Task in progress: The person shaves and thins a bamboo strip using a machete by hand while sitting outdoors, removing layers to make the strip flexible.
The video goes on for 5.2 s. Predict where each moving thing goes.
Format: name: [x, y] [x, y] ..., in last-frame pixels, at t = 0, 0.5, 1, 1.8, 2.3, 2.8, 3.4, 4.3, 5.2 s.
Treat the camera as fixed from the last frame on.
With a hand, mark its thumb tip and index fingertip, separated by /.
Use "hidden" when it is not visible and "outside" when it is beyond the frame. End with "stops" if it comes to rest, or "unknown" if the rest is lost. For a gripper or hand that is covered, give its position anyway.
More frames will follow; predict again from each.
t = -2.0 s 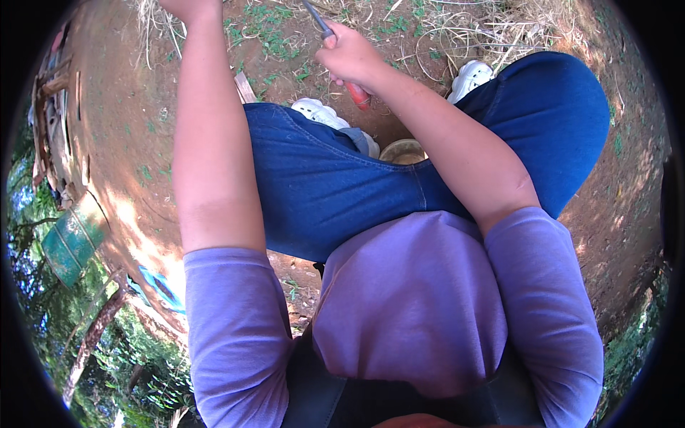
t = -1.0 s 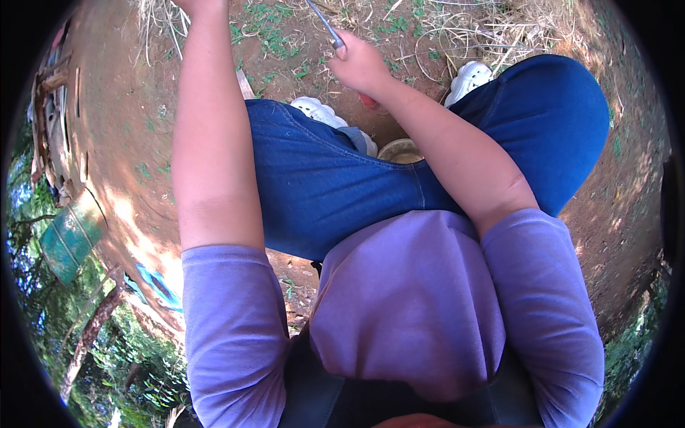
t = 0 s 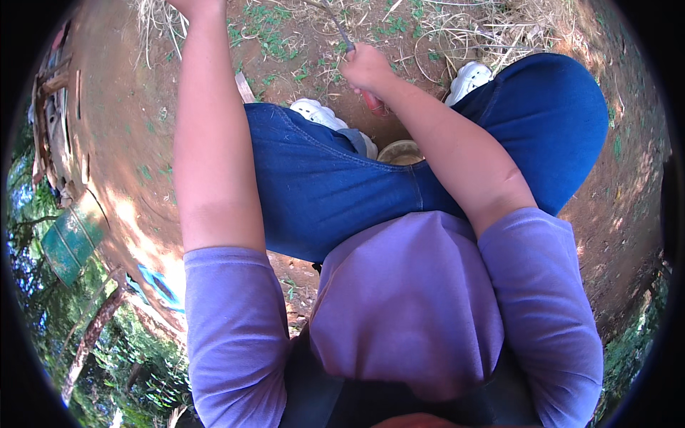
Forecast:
machete with red handle: [351, 48] [363, 50] [337, 47] [327, 39] [326, 41] [326, 40] [359, 56] [338, 40] [330, 44]
thin shaved bamboo strip: [312, 4] [317, 5] [137, 5] outside outside hidden outside outside hidden
right hand: [346, 65]/[349, 64] [356, 63]/[359, 67] [331, 64]/[333, 63] [323, 56]/[325, 52] [318, 58]/[320, 56] [320, 57]/[317, 48] [353, 71]/[355, 70] [335, 57]/[338, 58] [328, 61]/[332, 66]

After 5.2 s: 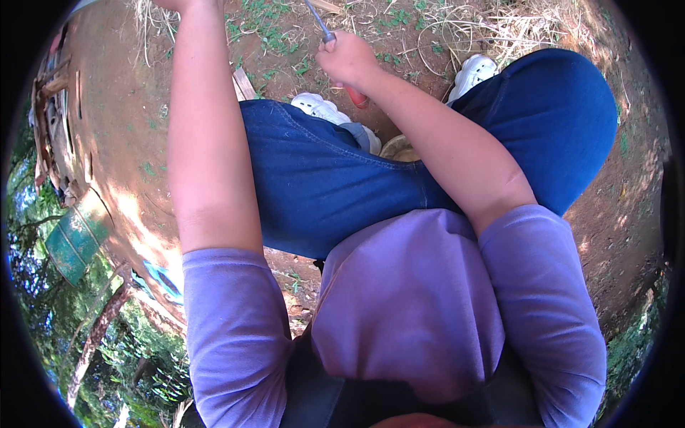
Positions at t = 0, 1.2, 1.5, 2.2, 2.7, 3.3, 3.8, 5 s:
machete with red handle: [329, 37] [356, 41] outside outside outside outside outside outside
right hand: [326, 55]/[331, 60] [346, 52]/[352, 54] outside outside outside outside outside outside

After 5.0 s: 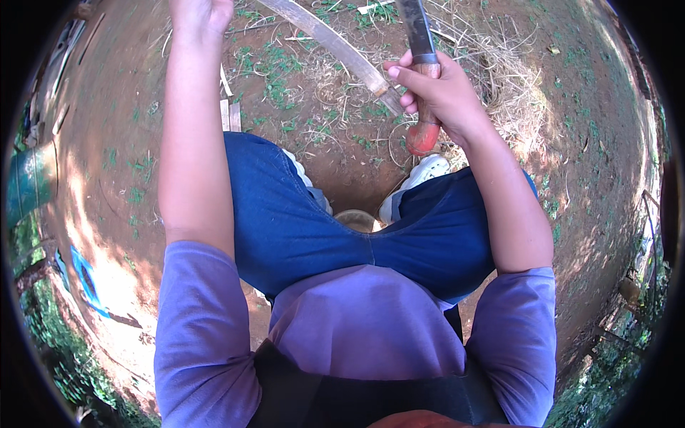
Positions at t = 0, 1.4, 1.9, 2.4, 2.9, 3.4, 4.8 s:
machete with red handle: [425, 59] [402, 88] [336, 121] [340, 127] [340, 124] [346, 133] [340, 125]
thin shaved bamboo strip: [289, 11] [336, 14] [305, 22] [292, 13] [277, 8] [306, 32] [301, 39]
left hand: outside [342, 21]/outside [315, 26]/[306, 19] [306, 21]/[299, 13] [289, 19]/[283, 12] [300, 15]/[294, 8] [289, 15]/[284, 8]
right hand: [392, 70]/[401, 65] [390, 99]/[394, 96] [322, 129]/[330, 121] [330, 138]/[332, 125] [331, 139]/[331, 134] [337, 142]/[335, 140] [331, 138]/[332, 136]

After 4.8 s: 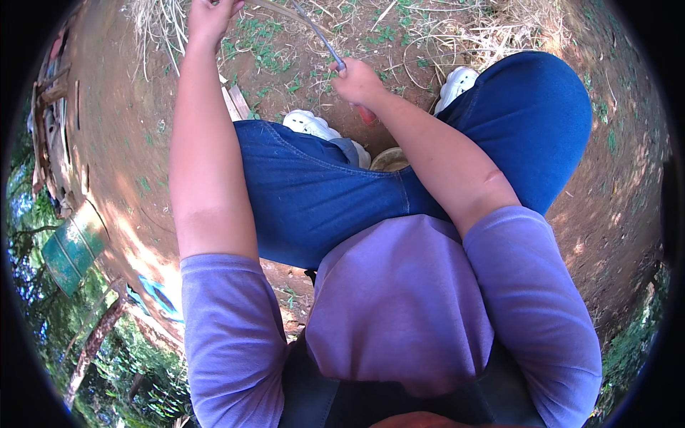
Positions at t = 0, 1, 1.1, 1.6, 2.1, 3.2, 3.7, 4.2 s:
machete with red handle: [341, 66] [341, 66] [352, 72] [344, 69] [336, 67] [345, 71] [341, 67] [358, 79]
thin shaved bamboo strip: [257, 3] [272, 6] [250, 1] [261, 6] [203, 7] [231, 13] [275, 14] [205, 6]
left hand: outside outside outside outside outside [212, 3]/[200, 6] outside [217, 2]/[204, 4]
right hand: [337, 82]/[339, 79] [334, 80]/[336, 78] [339, 85]/[342, 87] [338, 87]/[342, 90] [331, 85]/[336, 87] [332, 83]/[336, 86] [339, 83]/[343, 91] [348, 92]/[354, 100]

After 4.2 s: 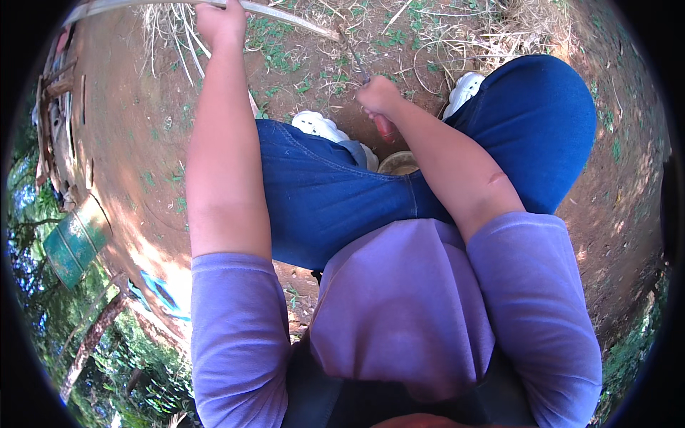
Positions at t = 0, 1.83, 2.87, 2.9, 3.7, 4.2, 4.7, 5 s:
machete with red handle: [367, 80] outside [338, 41] [339, 41] hidden hidden hidden hidden
thin shaved bamboo strip: [214, 2] [165, 5] outside outside hidden [601, 146] [603, 128] [604, 116]
left hand: outside [107, 10]/outside outside outside [196, 138]/[195, 130] [360, 280]/[357, 275] [366, 279]/[365, 277] [363, 279]/[363, 277]
right hand: [357, 93]/[363, 101] outside [329, 77]/[346, 77] [331, 81]/[346, 78] unknown

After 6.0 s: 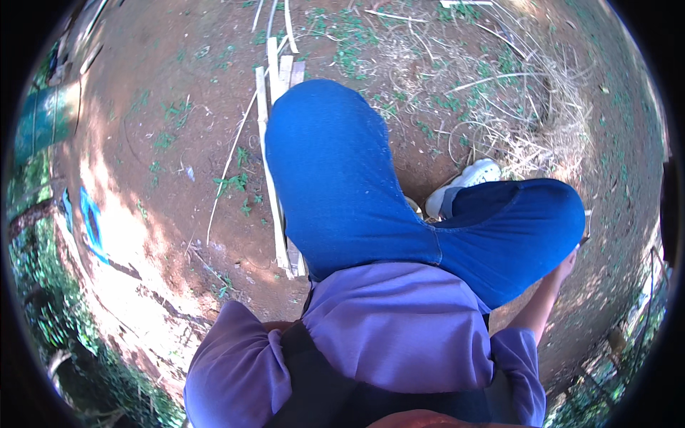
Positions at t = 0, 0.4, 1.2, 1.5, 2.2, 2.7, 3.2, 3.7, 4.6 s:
machete with red handle: [583, 241] [663, 183] [591, 97] [585, 81] [579, 83] [577, 74] [587, 63] [586, 62] [565, 54]
rough bamboo strip with frayed end: [267, 166] [267, 166] [269, 157] [221, 171] hidden [561, 15] [592, 52] [577, 44] [587, 21]
left hand: [318, 284]/[319, 288] [339, 293]/[339, 299] [276, 186]/[271, 184] [222, 177]/[220, 173] outside [516, 48]/[536, 50] [517, 89]/[536, 105] unknown

